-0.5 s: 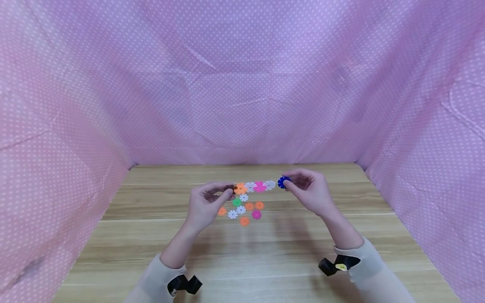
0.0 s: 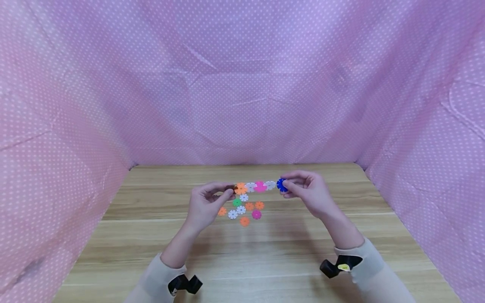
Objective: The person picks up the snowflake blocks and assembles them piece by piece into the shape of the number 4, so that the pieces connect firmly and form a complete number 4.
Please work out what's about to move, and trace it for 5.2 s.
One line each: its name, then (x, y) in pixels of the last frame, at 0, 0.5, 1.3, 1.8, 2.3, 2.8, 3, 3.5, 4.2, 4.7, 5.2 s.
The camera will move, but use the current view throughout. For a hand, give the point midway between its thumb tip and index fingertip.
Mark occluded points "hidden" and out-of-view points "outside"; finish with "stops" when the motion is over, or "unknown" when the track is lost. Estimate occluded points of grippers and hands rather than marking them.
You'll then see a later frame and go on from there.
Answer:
right hand: (281, 183) (279, 185) (278, 190) (278, 191) (279, 192) (281, 192) (280, 192) (280, 192) (278, 181) (271, 199) (258, 204)

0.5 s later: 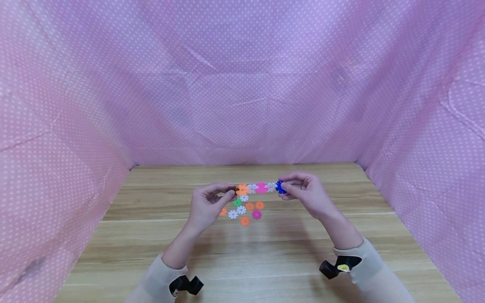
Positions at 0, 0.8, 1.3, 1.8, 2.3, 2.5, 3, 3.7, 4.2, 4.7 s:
right hand: (279, 185) (278, 190) (277, 191) (279, 191) (280, 192) (280, 192) (280, 192) (278, 181) (271, 199) (258, 204)

